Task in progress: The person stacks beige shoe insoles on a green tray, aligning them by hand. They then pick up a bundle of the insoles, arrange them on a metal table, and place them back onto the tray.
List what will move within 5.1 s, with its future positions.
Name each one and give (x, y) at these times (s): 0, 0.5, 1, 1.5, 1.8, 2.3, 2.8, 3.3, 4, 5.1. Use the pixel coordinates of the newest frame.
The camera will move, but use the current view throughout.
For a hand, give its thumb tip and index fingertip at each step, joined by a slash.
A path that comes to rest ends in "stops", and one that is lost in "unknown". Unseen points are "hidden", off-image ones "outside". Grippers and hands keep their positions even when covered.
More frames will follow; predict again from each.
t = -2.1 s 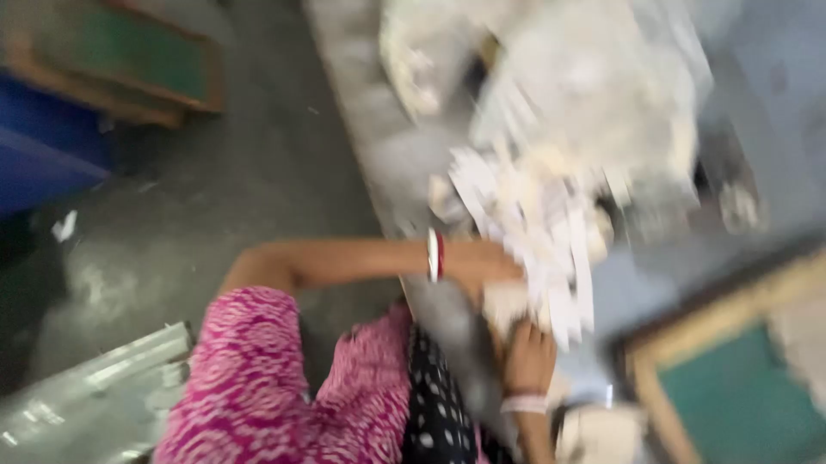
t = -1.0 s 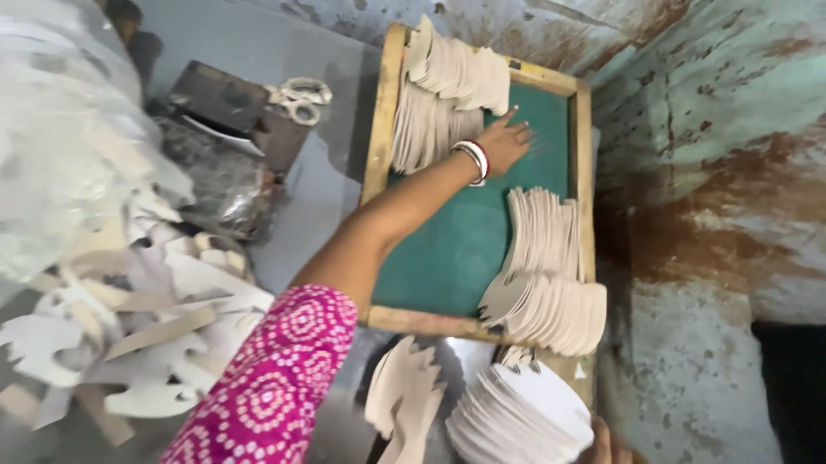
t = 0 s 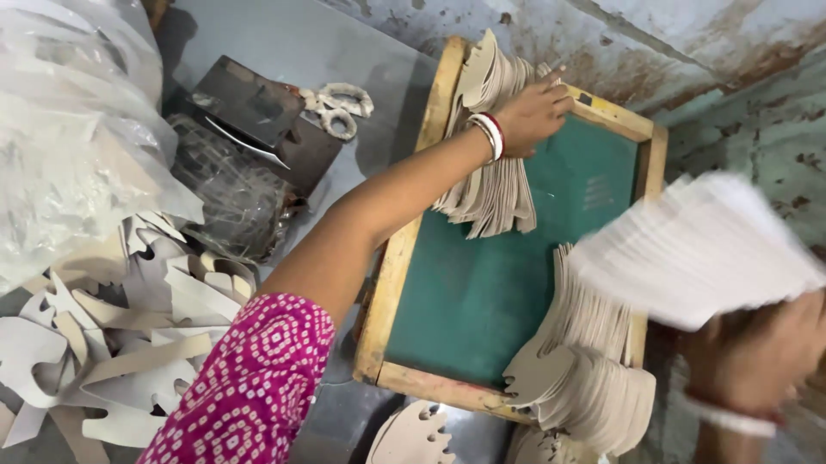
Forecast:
thick bundle of beige insoles: (690, 251) (596, 152) (569, 146) (566, 157) (559, 153) (554, 164) (559, 177) (556, 173) (556, 164) (552, 169)
row of stacked beige insoles: (490, 144) (503, 140) (510, 141) (515, 151) (518, 145) (518, 140) (528, 143) (526, 141) (516, 137) (515, 136)
left hand: (528, 147)/(551, 117) (538, 154)/(559, 117) (540, 158)/(590, 90) (585, 153)/(605, 90) (584, 161)/(604, 130) (579, 154)/(590, 122) (579, 158)/(593, 120) (581, 149)/(601, 128) (580, 143)/(597, 125) (576, 146)/(588, 130)
right hand: (707, 301)/(757, 271) (562, 165)/(606, 176) (539, 164)/(578, 163) (535, 175)/(575, 156) (533, 176)/(572, 155) (528, 235)/(563, 209) (599, 163)/(599, 148) (580, 157)/(576, 134) (534, 200)/(546, 198) (523, 216)/(533, 215)

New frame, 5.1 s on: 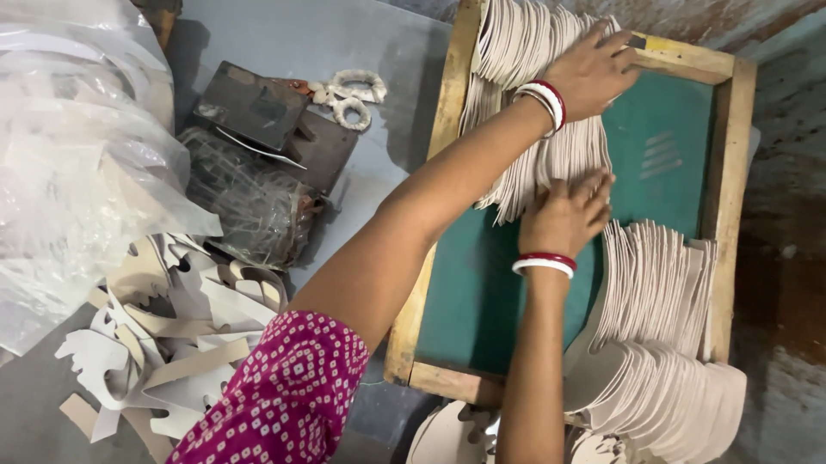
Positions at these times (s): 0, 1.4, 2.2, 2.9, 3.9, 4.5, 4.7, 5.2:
thick bundle of beige insoles: (580, 129) (570, 128) (588, 136) (587, 138) stops
left hand: (612, 95)/(627, 72) (599, 99)/(616, 73) (601, 120)/(609, 93) (603, 120)/(610, 94) (598, 129)/(606, 101) (593, 123)/(606, 95) stops
right hand: (544, 190)/(558, 186) (534, 176)/(569, 146) (495, 179)/(498, 159) (498, 187)/(496, 163) (462, 185)/(500, 157) (445, 171)/(472, 137) (441, 170)/(473, 138) (434, 169)/(468, 135)

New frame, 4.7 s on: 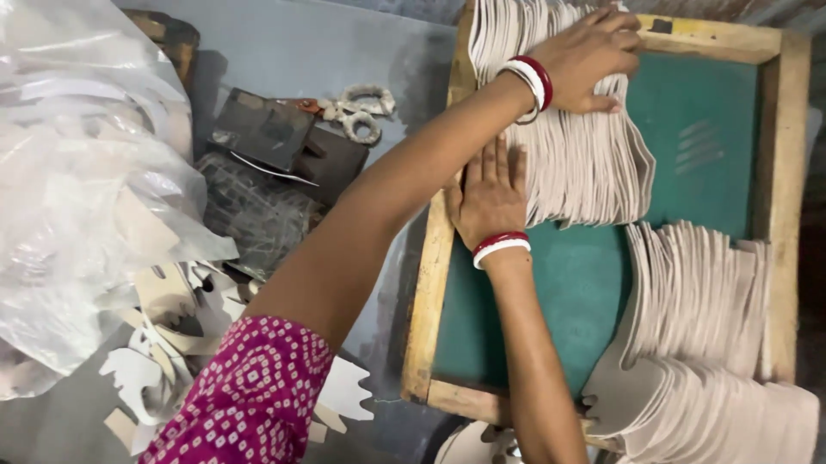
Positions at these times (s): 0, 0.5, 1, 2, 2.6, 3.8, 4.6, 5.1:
thick bundle of beige insoles: (610, 126) (611, 130) (607, 126) (583, 123) (593, 106) (605, 105) (609, 98) (614, 94)
left hand: (613, 108)/(625, 74) (610, 110)/(627, 76) (605, 110)/(620, 76) (601, 112)/(642, 36) (546, 176)/(528, 124) (573, 158)/(552, 106) (578, 145)/(565, 101) (585, 129)/(572, 92)
right hand: (448, 177)/(480, 140) (442, 177)/(475, 137) (455, 171)/(502, 132) (583, 155)/(601, 146) (588, 152)/(609, 146) (595, 162)/(608, 150) stops

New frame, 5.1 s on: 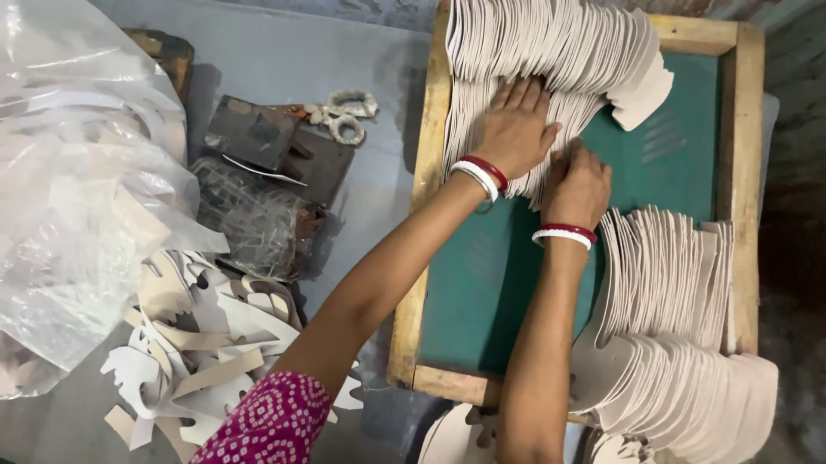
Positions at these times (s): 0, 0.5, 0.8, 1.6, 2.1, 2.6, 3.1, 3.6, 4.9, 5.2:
left hand: (556, 124)/(543, 90) (572, 118)/(559, 85) (581, 126)/(577, 98) (578, 117)/(580, 91) (506, 135)/(479, 88) (515, 129)/(483, 70) (508, 134)/(467, 81) (518, 117)/(474, 68) (546, 141)/(504, 82) (548, 141)/(507, 79)

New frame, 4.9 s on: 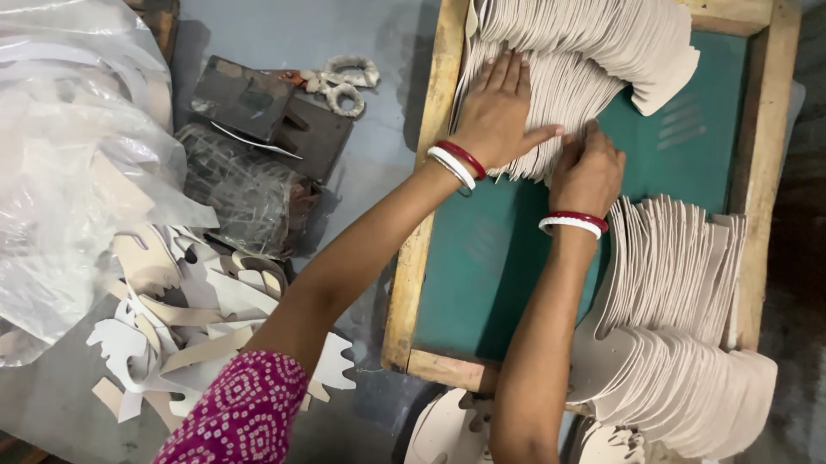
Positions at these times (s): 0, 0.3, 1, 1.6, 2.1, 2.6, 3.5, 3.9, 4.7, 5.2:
thick bundle of beige insoles: (603, 73) (603, 76) (608, 78) (605, 82) (597, 76) (582, 78) (580, 61) (566, 64) (549, 68) (573, 84)
row of stacked beige insoles: (514, 64) (515, 67) (519, 67) (515, 69) (506, 64) (496, 57) (504, 54) (495, 56) (479, 62) (486, 66)
left hand: (560, 128)/(520, 59) (563, 127)/(524, 56) (558, 135)/(536, 62) (495, 200)/(549, 119) (510, 205)/(547, 118) (553, 192)/(582, 124) (562, 194)/(578, 145) (557, 200)/(573, 141) (547, 223)/(570, 142) (547, 221)/(573, 146)
right hand: (574, 137)/(593, 122) (574, 139)/(594, 124) (576, 140)/(595, 126) (571, 142)/(592, 128) (583, 138)/(592, 126) (595, 156)/(590, 131) (660, 46)/(660, 44) (606, 11)/(613, 38) (556, 28)/outside (662, 86)/(681, 57)

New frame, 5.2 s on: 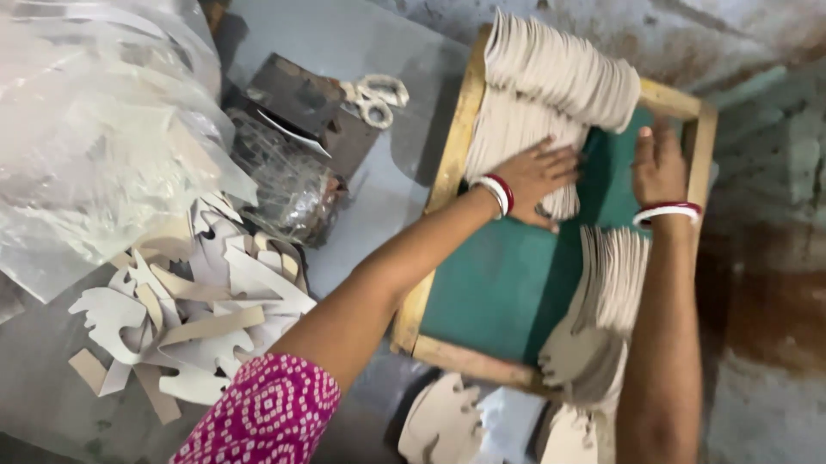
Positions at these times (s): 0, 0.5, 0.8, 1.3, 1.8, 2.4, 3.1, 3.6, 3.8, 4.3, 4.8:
small flat pile of beige insoles: (440, 423) (440, 423) (440, 423) (480, 455) outside outside outside outside outside outside outside
left hand: (551, 230)/(575, 172) (564, 294)/(581, 255) (463, 460)/(469, 424) (477, 441)/(483, 403) outside/(487, 419) outside (604, 454)/(638, 453) (600, 452)/(634, 450) (600, 448)/(636, 448) (603, 452)/(643, 451) outside
right hand: (649, 129)/(658, 113) outside outside (491, 434)/(519, 425) (499, 448)/(522, 442) (614, 459)/(610, 454) outside outside outside outside outside

